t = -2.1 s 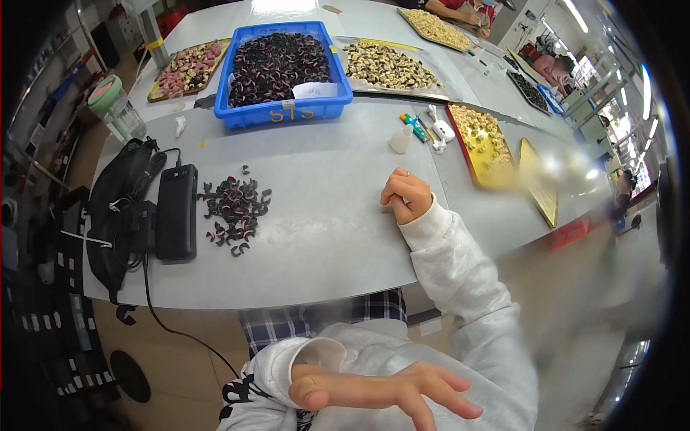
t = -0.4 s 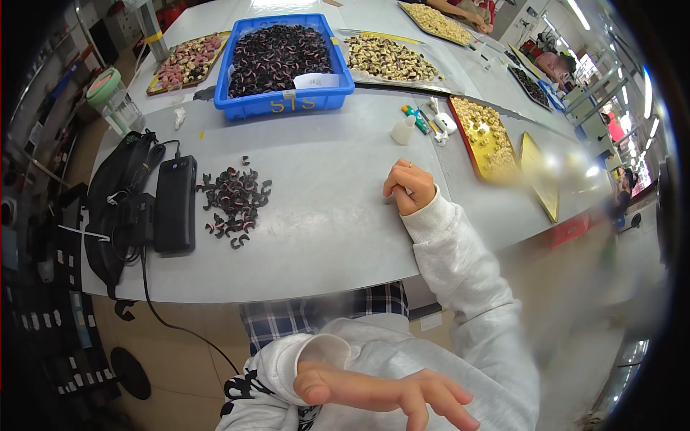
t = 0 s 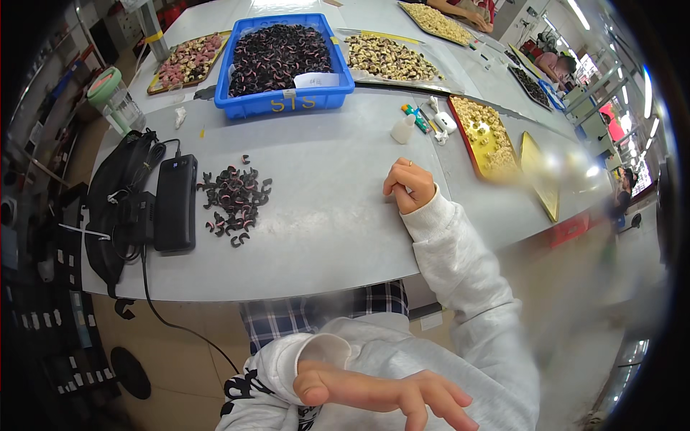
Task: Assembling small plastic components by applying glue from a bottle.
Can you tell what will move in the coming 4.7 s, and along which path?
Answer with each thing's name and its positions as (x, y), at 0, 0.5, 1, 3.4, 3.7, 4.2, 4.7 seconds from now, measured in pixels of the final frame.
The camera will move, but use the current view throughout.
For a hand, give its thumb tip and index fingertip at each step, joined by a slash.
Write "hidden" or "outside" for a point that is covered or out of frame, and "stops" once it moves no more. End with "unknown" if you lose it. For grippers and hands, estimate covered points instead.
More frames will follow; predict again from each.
right hand: (404, 188)/(394, 191) (403, 187)/(394, 192) (404, 188)/(394, 192) (566, 327)/(574, 312) (583, 291)/(588, 271) (471, 213)/(467, 203) (430, 206)/(425, 199)

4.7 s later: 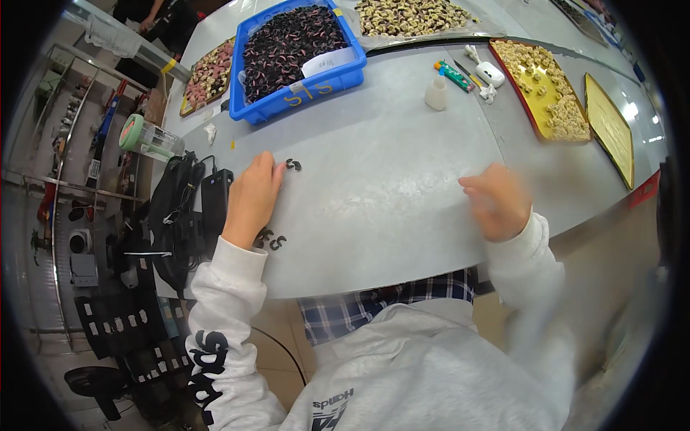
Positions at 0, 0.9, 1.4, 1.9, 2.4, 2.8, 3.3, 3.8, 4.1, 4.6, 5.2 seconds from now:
handful of black curved plastic parts: (259, 172) (321, 220) (346, 217) (336, 226) (349, 224) (356, 226) (354, 226) stops
black C-shaped plastic part: hidden hidden hidden hidden hidden (370, 227) (411, 207) (410, 209) stops
black C-shaped plastic part: hidden hidden hidden hidden hidden hidden hidden hidden (375, 223) (426, 206) (419, 204)
left hand: (282, 167)/(268, 170) (310, 193)/(310, 189) (313, 207)/(330, 165) (314, 214)/(324, 184) (324, 208)/(346, 174) (333, 208)/(353, 176) (335, 210)/(350, 177) (338, 213)/(355, 178) (333, 214)/(352, 183) (336, 213)/(352, 183) (330, 213)/(347, 186)
right hand: (477, 187)/(466, 181) (421, 219)/(406, 209) (368, 240)/(354, 219) (392, 233)/(395, 220) (371, 242)/(366, 219) (379, 239)/(371, 217) (417, 220)/(414, 203) (378, 239)/(370, 227) (383, 238)/(380, 229) (433, 212)/(434, 207) (604, 160)/(607, 144)

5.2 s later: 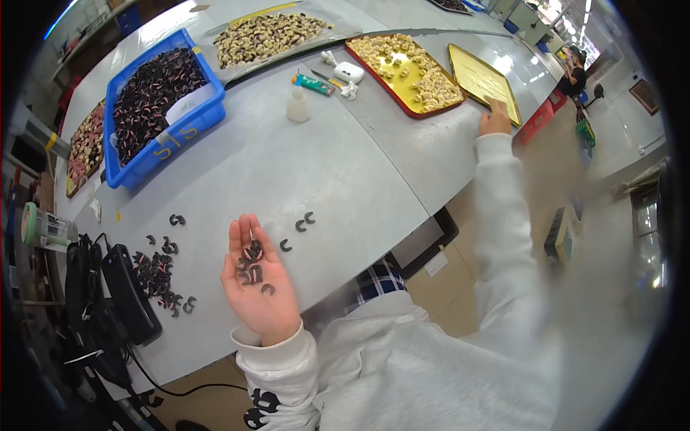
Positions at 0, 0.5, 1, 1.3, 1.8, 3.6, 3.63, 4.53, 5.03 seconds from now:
empty yellow tray: (484, 83) (472, 70) (461, 62) (458, 62) stops
handful of black curved plastic parts: (250, 264) (251, 264) (251, 264) (254, 264) (252, 267) (257, 230) (254, 236) (257, 268) (255, 277)
black C-shaped plastic part: hidden hidden hidden hidden hidden hidden hidden (256, 253) (273, 260)
left hand: (226, 258)/(233, 225) (227, 260)/(233, 228) (227, 259)/(232, 226) (228, 258)/(236, 223) (228, 262)/(230, 217) (237, 222)/(235, 198) (234, 228)/(232, 201) (235, 259)/(244, 215) (235, 263)/(243, 221)
right hand: (482, 112)/(481, 97) (495, 101)/(490, 97) (487, 96)/(482, 81) (473, 87)/(469, 77) (276, 260)/(258, 250) (350, 145)/(342, 141) (333, 156)/(325, 152) (275, 253)/(259, 243) (294, 249)/(276, 246)

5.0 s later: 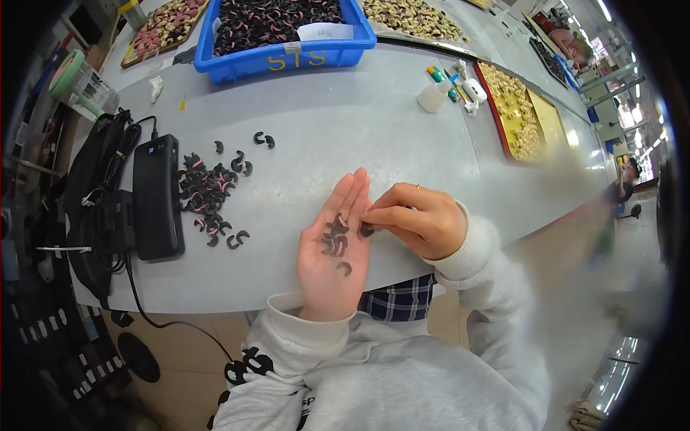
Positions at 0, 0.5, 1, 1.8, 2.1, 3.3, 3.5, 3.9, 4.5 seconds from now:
black C-shaped plastic part: (367, 228) (382, 203) (400, 175) stops
black C-shaped plastic part: hidden hidden hidden (372, 219) (385, 210) (419, 177) stops
black C-shaped plastic part: hidden hidden hidden hidden hidden (347, 222) (347, 222) (353, 227) (367, 177)
left hand: (320, 214)/(348, 174) (320, 214)/(346, 174) (320, 215)/(344, 174) (319, 213)/(349, 174) (319, 214)/(351, 174) (321, 214)/(355, 174) (318, 215)/(354, 174) (320, 215)/(352, 175) (302, 224)/(322, 175)
right hand: (383, 226)/(373, 216) (392, 216)/(395, 206) (407, 185)/(412, 177) (381, 231)/(382, 219) (398, 217)/(400, 203) (372, 233)/(356, 223) (371, 229)/(357, 216) (368, 226)/(361, 215) (372, 215)/(359, 197)

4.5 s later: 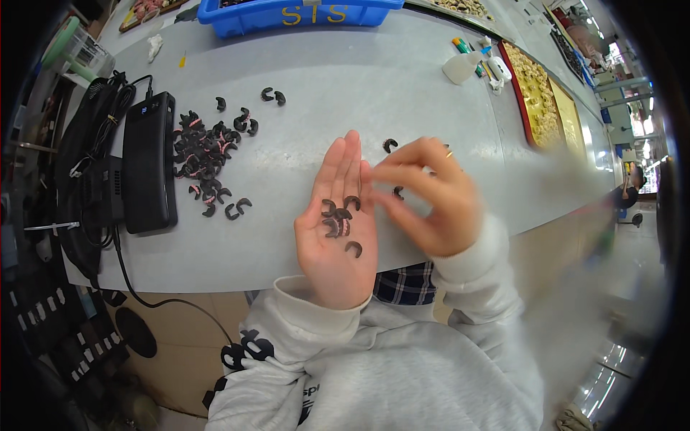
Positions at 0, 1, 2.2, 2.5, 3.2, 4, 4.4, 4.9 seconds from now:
handful of black curved plastic parts: (339, 219) hidden (315, 239) (319, 238) (331, 232) stops
black C-shaped plastic part: hidden hidden hidden hidden hidden (386, 160) (435, 127) (435, 127)
right hand: (391, 188)/(380, 166) (425, 129)/(412, 112) (382, 200)/(371, 192) (354, 226)/(335, 208) (360, 213)/(343, 191) (397, 172)/(388, 149) (438, 143)/(437, 122) (353, 233)/(346, 218)

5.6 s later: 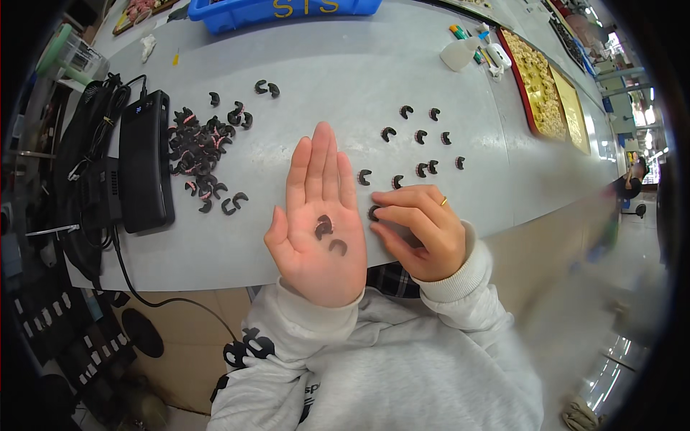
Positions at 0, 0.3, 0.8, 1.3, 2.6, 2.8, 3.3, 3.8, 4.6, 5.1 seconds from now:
black C-shaped plastic part: hidden hidden (340, 249) (421, 207) stops
black C-shaped plastic part: hidden hidden hidden hidden (476, 143) (481, 145) (469, 135) (484, 141) (464, 129) hidden
right hand: (382, 227)/(382, 212) (359, 256)/(356, 234) (354, 261)/(345, 245) (435, 208)/(425, 201) (488, 148)/(480, 141) (493, 147)/(485, 142) (482, 141)/(468, 120) (495, 141)/(488, 135) (479, 131)/(467, 123) (490, 136)/(484, 133)

